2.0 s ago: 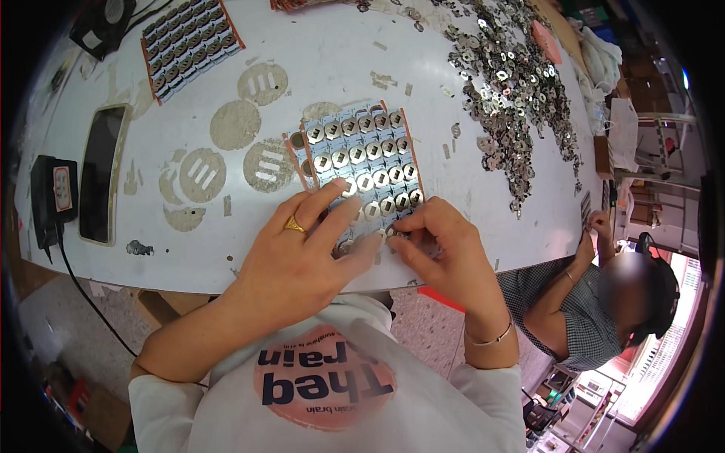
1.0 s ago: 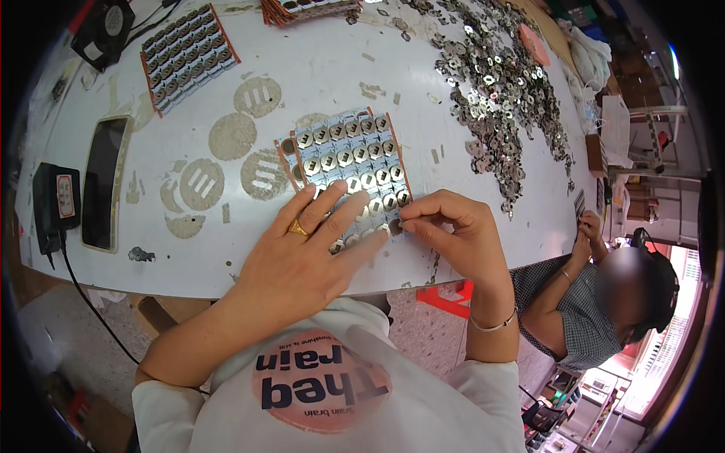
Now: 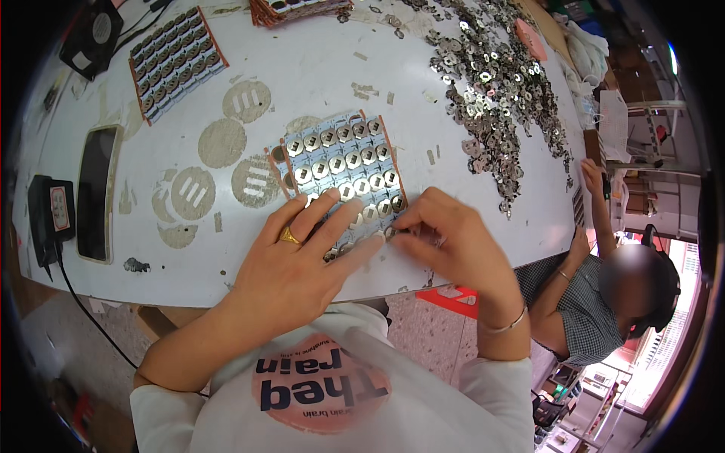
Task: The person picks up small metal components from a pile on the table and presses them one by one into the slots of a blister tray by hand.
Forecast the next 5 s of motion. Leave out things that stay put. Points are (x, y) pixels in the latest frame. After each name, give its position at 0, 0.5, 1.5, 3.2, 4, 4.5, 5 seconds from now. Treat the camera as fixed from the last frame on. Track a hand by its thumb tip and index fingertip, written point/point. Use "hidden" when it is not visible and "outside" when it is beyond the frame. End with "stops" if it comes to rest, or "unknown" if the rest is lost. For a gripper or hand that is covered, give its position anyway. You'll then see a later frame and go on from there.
small silver metal component: hidden (435, 98) (424, 246) (438, 215) (408, 227) (402, 228) (411, 234)
left hand: (333, 265)/(370, 242) (338, 270)/(374, 245) (408, 273)/(418, 249) unknown
right hand: (407, 239)/(404, 226) (443, 114)/(437, 88) (423, 248)/(415, 234) (441, 218)/(438, 196) (417, 227)/(413, 216) (411, 237)/(413, 227) (430, 223)/(428, 212)

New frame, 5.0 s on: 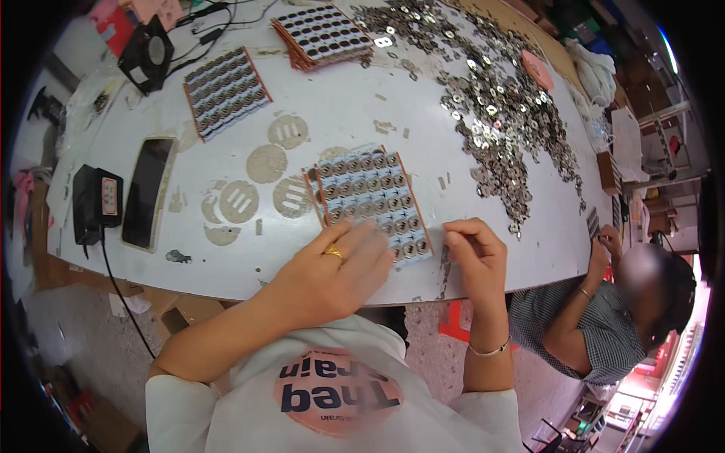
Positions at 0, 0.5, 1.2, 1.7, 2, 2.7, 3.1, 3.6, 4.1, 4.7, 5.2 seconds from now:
blue blister tray with orange edges: (372, 212) (187, 15) (227, 93) stops
blue blister tray with orange edges: (356, 205) (359, 206) (389, 221) (407, 241) (411, 253) (403, 258) (402, 254) (399, 255) (406, 258) stops
small silver metal component: hidden hidden hidden hidden hidden (409, 190) (409, 208) (375, 215) (377, 217) hidden hidden
small silver metal component: hidden hidden hidden hidden hidden hidden hidden hidden hidden (405, 134) (382, 209)
left hand: (371, 273)/(383, 255) (138, 45)/(141, 40) (316, 246)/(322, 206) (377, 307)/(386, 271) (385, 304)/(393, 274) (370, 270)/(381, 248) (371, 291)/(375, 251) (380, 293)/(374, 258) (381, 295)/(376, 260) (383, 284)/(380, 242) (372, 253)/(374, 209)
right hand: (440, 240)/(439, 230) (368, 256)/(370, 221) (463, 213)/(481, 181) (473, 165)/(466, 146) (427, 140)/(419, 123) (416, 197)/(404, 175) (420, 209)/(413, 196) (385, 215)/(381, 207) (384, 227)/(388, 217) (416, 152)/(407, 131) (400, 216)/(388, 204)

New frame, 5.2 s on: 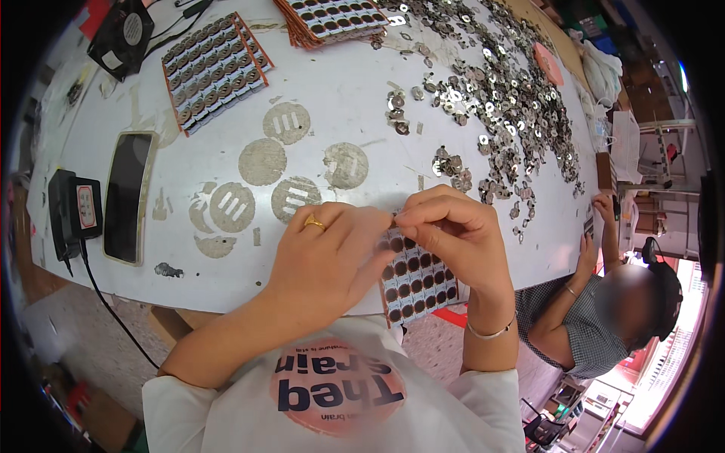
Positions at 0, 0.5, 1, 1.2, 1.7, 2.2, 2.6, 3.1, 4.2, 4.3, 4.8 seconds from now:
small silver metal component: hidden hidden hidden hidden (424, 203) (414, 228) (393, 224) (399, 225) (402, 224) (402, 224) hidden
left hand: (379, 262)/(385, 218) (376, 275)/(380, 242) (375, 279)/(378, 250) (378, 280)/(379, 251) (380, 284)/(380, 254) (375, 284)/(381, 253) (382, 300)/(386, 258) (383, 300)/(385, 261) (381, 298)/(382, 266) (383, 301)/(382, 267) (386, 313)/(382, 272)
right hand: (411, 225)/(401, 214) (397, 229)/(394, 216) (396, 231)/(401, 220) (418, 169)/(420, 155) (426, 205)/(428, 188) (421, 228)/(415, 218) (411, 228)/(406, 220) (411, 234)/(413, 219) (427, 227)/(423, 215) (426, 228)/(420, 217) (419, 232)/(425, 223)

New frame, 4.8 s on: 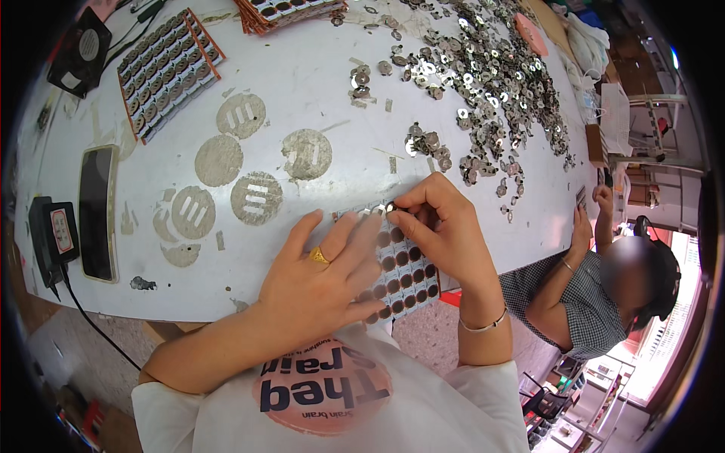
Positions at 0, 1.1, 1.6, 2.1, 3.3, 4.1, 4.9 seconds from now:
small silver metal component: hidden hidden hidden hidden (449, 168) (426, 209) (410, 206)
left hand: (369, 306)/(358, 264) (369, 291)/(359, 268) (364, 294)/(352, 270) (369, 299)/(372, 255) (367, 284)/(367, 248) (380, 274)/(391, 240) (374, 312)/(377, 251)
right hand: (396, 218)/(402, 208) (416, 218)/(410, 193) (405, 207)/(399, 191) (404, 215)/(403, 200) (459, 179)/(459, 159) (428, 208)/(423, 193) (413, 210)/(416, 201)

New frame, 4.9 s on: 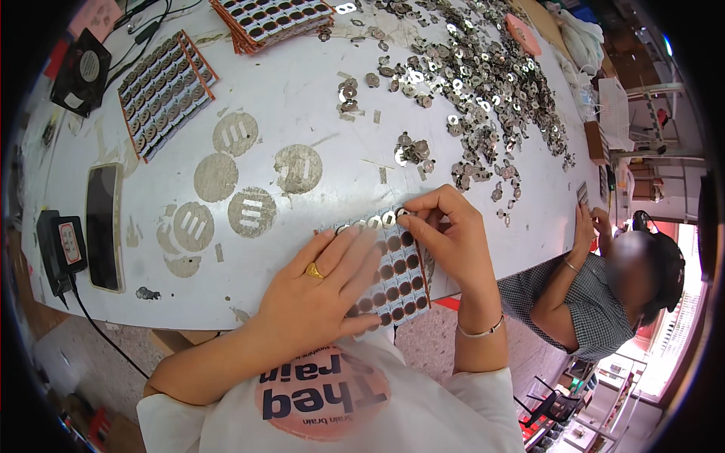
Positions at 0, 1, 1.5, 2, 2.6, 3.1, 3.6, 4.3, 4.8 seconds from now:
small silver metal component: (401, 214) hidden hidden hidden (414, 205) stops
small silver metal component: hidden (414, 218) (349, 250) (339, 252) (333, 250) (336, 255) hidden hidden hidden
small silver metal component: hidden hidden hidden hidden hidden hidden (381, 86) (360, 245) (359, 243)
left hand: (372, 320)/(372, 259) (380, 306)/(386, 258) (352, 294)/(347, 248) (349, 289)/(337, 227) (350, 293)/(338, 232) (354, 293)/(339, 233) (354, 290)/(351, 252) (353, 298)/(346, 275) (354, 302)/(347, 273)
right hand: (407, 218)/(410, 208) (427, 218)/(421, 192) (372, 246)/(362, 217) (367, 241)/(360, 222) (357, 250)/(355, 234) (358, 262)/(361, 246) (414, 100)/(392, 82) (378, 245)/(375, 232) (370, 253)/(377, 235)

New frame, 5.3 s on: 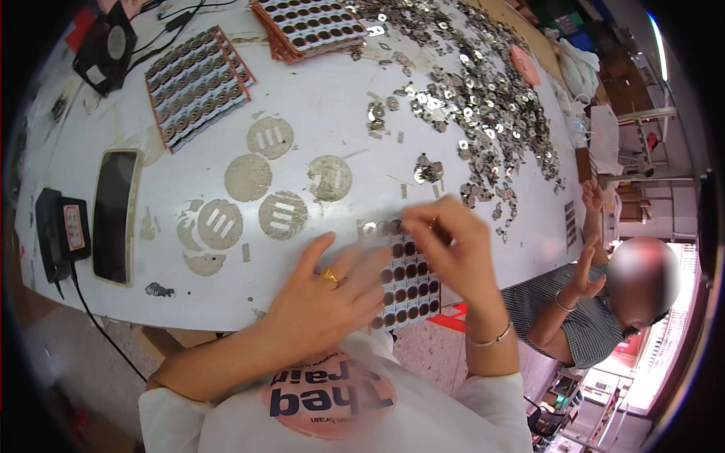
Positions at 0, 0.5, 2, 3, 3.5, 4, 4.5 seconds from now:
small silver metal component: hidden (379, 111) (385, 256) (394, 252) (394, 255) (393, 254) (382, 253)
left hand: (367, 307)/(368, 276) (277, 148)/(291, 80) (370, 274)/(371, 265) (375, 343)/(370, 284) (376, 345)/(372, 285) (378, 343)/(371, 286) (365, 346)/(363, 280)
right hand: (401, 235)/(400, 214) (399, 118)/(387, 104) (403, 265)/(390, 234) (401, 255)/(397, 245) (397, 266)/(399, 255) (403, 260)/(405, 251) (448, 163)/(442, 139)

